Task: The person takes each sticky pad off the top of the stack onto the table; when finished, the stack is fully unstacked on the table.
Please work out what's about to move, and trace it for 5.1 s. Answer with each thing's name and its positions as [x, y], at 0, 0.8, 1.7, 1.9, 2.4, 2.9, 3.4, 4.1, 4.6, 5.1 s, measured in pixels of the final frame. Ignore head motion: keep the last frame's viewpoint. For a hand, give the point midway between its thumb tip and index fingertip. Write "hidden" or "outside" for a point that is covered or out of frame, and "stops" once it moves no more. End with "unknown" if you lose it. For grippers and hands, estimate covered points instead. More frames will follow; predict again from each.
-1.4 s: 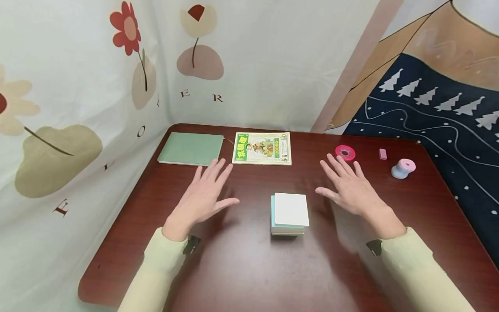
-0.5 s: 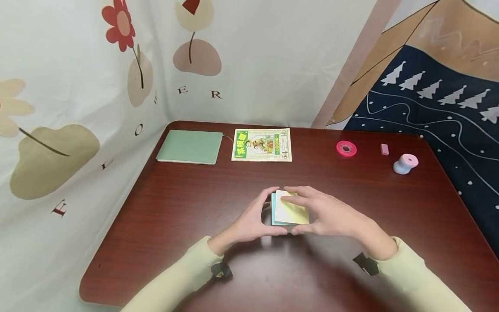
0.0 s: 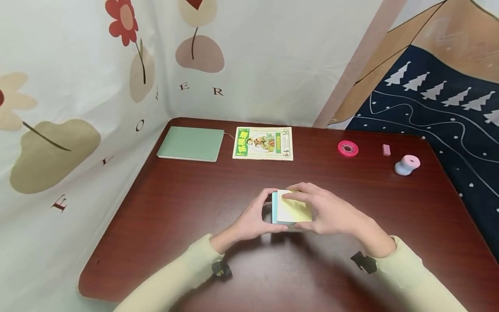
yellow sticky pad: [294, 206] [316, 169] stops
blue sticky pad: [275, 209] [275, 209] [275, 209] [275, 209] [293, 207] [292, 207] [325, 179] [346, 179] stops
right hand: [282, 214] [307, 171] [301, 170] [292, 179] [275, 218] [276, 216] [311, 184] [335, 182] [333, 179] [298, 192]

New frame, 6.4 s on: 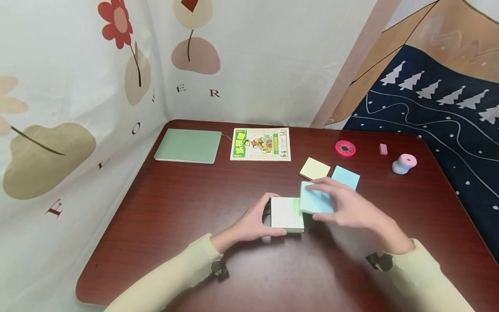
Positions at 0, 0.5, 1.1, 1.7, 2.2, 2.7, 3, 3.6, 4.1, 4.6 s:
blue sticky pad: [317, 198] [374, 187] stops
green sticky pad: [287, 213] [287, 213] [287, 213] [287, 213] [287, 213] [287, 213] [291, 212] [335, 204] stops
right hand: [304, 204] [362, 190] [362, 191] [347, 187] [285, 214] [276, 219] [279, 220] [324, 209] stops

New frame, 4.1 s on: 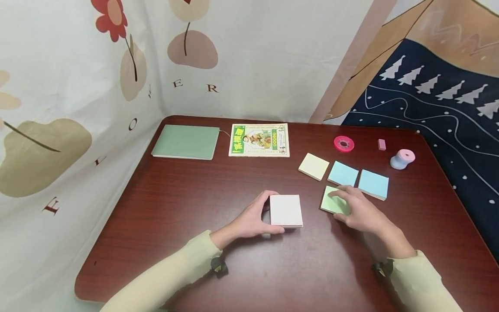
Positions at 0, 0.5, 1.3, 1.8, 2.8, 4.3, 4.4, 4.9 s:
pink sticky pad: [286, 211] [286, 211] [286, 210] [286, 210] [368, 207] stops
right hand: [326, 206] [324, 204] [272, 215] [272, 215] [354, 211] [278, 219] [276, 220] [282, 211]

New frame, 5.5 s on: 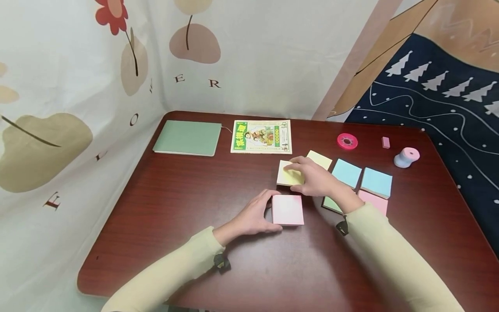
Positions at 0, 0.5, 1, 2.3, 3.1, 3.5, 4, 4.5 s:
pink sticky pad: [288, 210] [288, 210] [288, 210] [305, 207] [324, 230] [323, 230] [326, 233] [326, 233]
right hand: [281, 179] [276, 181] [279, 179] [291, 212] [311, 235] [307, 229] [281, 212] [276, 213]

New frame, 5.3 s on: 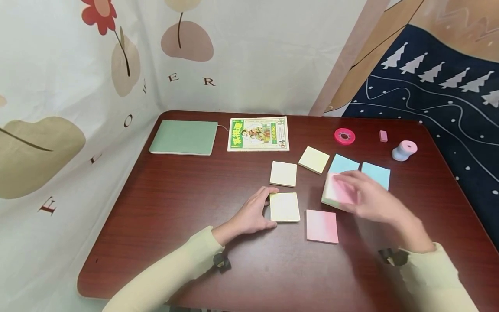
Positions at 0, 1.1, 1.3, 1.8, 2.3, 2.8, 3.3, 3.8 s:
pink sticky pad: [341, 190] [405, 184] stops
yellow sticky pad: [285, 207] [285, 207] [285, 207] [285, 207] [284, 208] [316, 198] [403, 209] [403, 216]
right hand: [331, 193] [389, 181] [354, 181] [274, 215] [273, 211] [306, 203] [390, 216] [393, 221]

